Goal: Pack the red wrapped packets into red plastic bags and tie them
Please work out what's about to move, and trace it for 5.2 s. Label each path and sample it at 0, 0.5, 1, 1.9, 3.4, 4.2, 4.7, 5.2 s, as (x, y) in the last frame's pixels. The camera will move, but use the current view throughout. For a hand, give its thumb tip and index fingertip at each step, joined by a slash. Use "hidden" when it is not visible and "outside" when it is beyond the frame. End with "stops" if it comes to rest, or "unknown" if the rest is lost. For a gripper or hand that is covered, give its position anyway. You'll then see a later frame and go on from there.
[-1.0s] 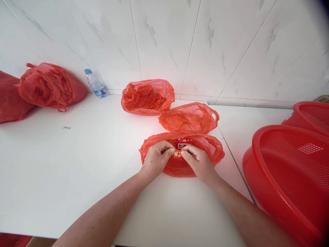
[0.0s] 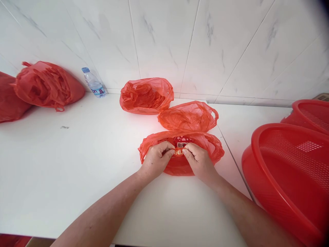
small orange-red candy packet with gold lettering: (178, 152) (177, 149) (177, 152) hidden (175, 162) stops
dark red packet with white dots: (182, 141) (182, 141) (182, 141) (182, 141) (187, 145) (189, 142) (184, 142) (185, 143)
left hand: (173, 151)/(175, 153) (171, 147)/(172, 150) (175, 155)/(177, 144) (177, 157)/(181, 159) (164, 147)/(171, 143) (163, 148)/(170, 143) (167, 150)/(172, 143) (167, 151)/(170, 142)
right hand: (184, 150)/(189, 158) (181, 153)/(190, 159) (184, 156)/(194, 159) (193, 142)/(193, 146) (190, 145)/(190, 145) (191, 146)/(188, 138) (189, 144)/(189, 140) (187, 146)/(183, 145)

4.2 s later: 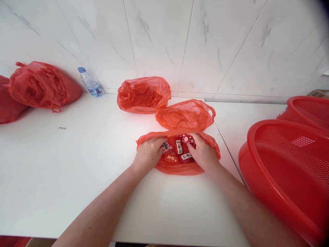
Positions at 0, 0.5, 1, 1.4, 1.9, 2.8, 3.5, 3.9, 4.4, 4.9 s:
red snack packet with a large black character: (165, 146) (165, 146) (165, 146) (164, 145) (166, 144) (175, 149) (174, 148) (176, 147) (175, 149) (174, 159)
dark red packet with white dots: (187, 140) (182, 140) (182, 141) (182, 143) (184, 143) (179, 139) stops
left hand: (162, 146)/(168, 141) (165, 149)/(170, 141) (165, 149)/(168, 140) (165, 147)/(167, 138) (170, 147)/(167, 137) (176, 151)/(173, 135) (162, 142)/(166, 144) (168, 144)/(168, 141) (174, 152)/(172, 137) (170, 147)/(172, 151)
right hand: (189, 143)/(186, 136) (187, 141)/(187, 138) (185, 144)/(181, 143) (186, 143)/(181, 142) (187, 143)/(183, 143) (184, 146)/(189, 155) (186, 145)/(191, 154) (184, 146)/(191, 154) (185, 145)/(187, 154) (182, 148)/(185, 157)

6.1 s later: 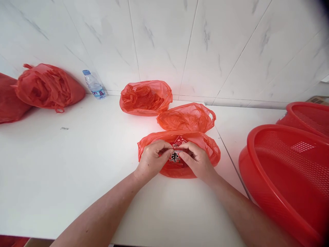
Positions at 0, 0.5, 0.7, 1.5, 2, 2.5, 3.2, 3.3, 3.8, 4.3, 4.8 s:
red snack packet with a large black character: (175, 158) (176, 161) (176, 159) (176, 160) (175, 159) (177, 159) (175, 162) (175, 162) (176, 161) (177, 165) (177, 167)
left hand: (171, 150)/(174, 152) (172, 150)/(177, 152) (170, 147)/(175, 150) (172, 151)/(174, 156) (171, 149)/(172, 154) (172, 150)/(175, 153) (173, 153)/(177, 155) (174, 153)/(177, 155) (174, 154)/(176, 156) (175, 156)/(177, 160) (175, 156)/(178, 158)
right hand: (180, 153)/(178, 151) (182, 150)/(186, 159) (184, 149)/(185, 157) (183, 150)/(184, 157) (182, 150)/(179, 152) (183, 149)/(184, 156) (180, 153)/(177, 155) (180, 153)/(178, 156) (179, 154)/(178, 154) (179, 156)/(181, 161) (180, 154)/(182, 160)

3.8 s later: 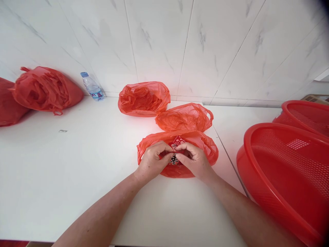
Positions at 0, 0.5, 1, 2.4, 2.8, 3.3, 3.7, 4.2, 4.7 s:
red snack packet with a large black character: (174, 161) (176, 164) (176, 167) (176, 164) (177, 165) (176, 150) (176, 148) (173, 151) (177, 148)
left hand: (172, 154)/(174, 156) (173, 156)/(175, 160) (174, 156)/(176, 158) (171, 152)/(175, 154) (173, 151)/(176, 154) (171, 152)/(170, 137) (176, 156)/(172, 140) (167, 154)/(173, 149) (173, 158)/(177, 140)
right hand: (178, 154)/(176, 154) (178, 156)/(179, 161) (179, 153)/(181, 160) (176, 152)/(176, 157) (178, 150)/(180, 157) (182, 143)/(180, 146) (178, 150)/(177, 150) (181, 146)/(181, 149) (180, 152)/(180, 143)

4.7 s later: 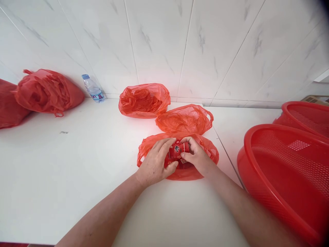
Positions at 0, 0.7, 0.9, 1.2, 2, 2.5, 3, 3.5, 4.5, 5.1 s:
red snack packet with a large black character: (177, 150) (176, 153) (174, 155) (174, 154) (170, 153) (170, 155) (170, 155) (170, 156) stops
left hand: (174, 160)/(177, 142) (176, 156)/(176, 154) (175, 155)/(174, 155) (174, 155)/(174, 155) (169, 148)/(166, 149) (172, 152)/(170, 155) (173, 153)/(172, 155) (169, 148)/(168, 153) (170, 148)/(168, 157) (168, 147)/(167, 155)
right hand: (181, 153)/(181, 144) (179, 151)/(179, 153) (182, 148)/(181, 155) (177, 154)/(177, 155) (176, 155)/(177, 158) (175, 159)/(178, 162) (177, 158)/(181, 163) (177, 156)/(183, 164) (179, 155)/(184, 162) (179, 156)/(181, 160)

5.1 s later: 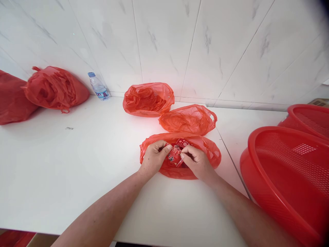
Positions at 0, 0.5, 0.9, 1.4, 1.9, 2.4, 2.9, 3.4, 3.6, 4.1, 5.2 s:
red snack packet with a large black character: (175, 156) (178, 152) (180, 148) (175, 150) (177, 153) (176, 156) (172, 150) (173, 150) (175, 150) (177, 150) (174, 154)
left hand: (171, 145)/(170, 153) (172, 148)/(171, 147) (183, 165)/(177, 146) (177, 151)/(178, 147) (172, 147)/(171, 148) (172, 146)/(168, 152) (166, 141)/(164, 147) (168, 141)/(165, 148) (169, 142)/(166, 146) (176, 151)/(174, 149) (173, 149)/(171, 154)
right hand: (182, 154)/(184, 159) (187, 153)/(190, 159) (188, 151)/(191, 158) (184, 151)/(185, 149) (185, 150)/(187, 156) (185, 147)/(187, 155) (179, 156)/(183, 162) (179, 156)/(185, 162) (181, 155)/(182, 159) (183, 151)/(183, 156) (184, 150)/(185, 156)

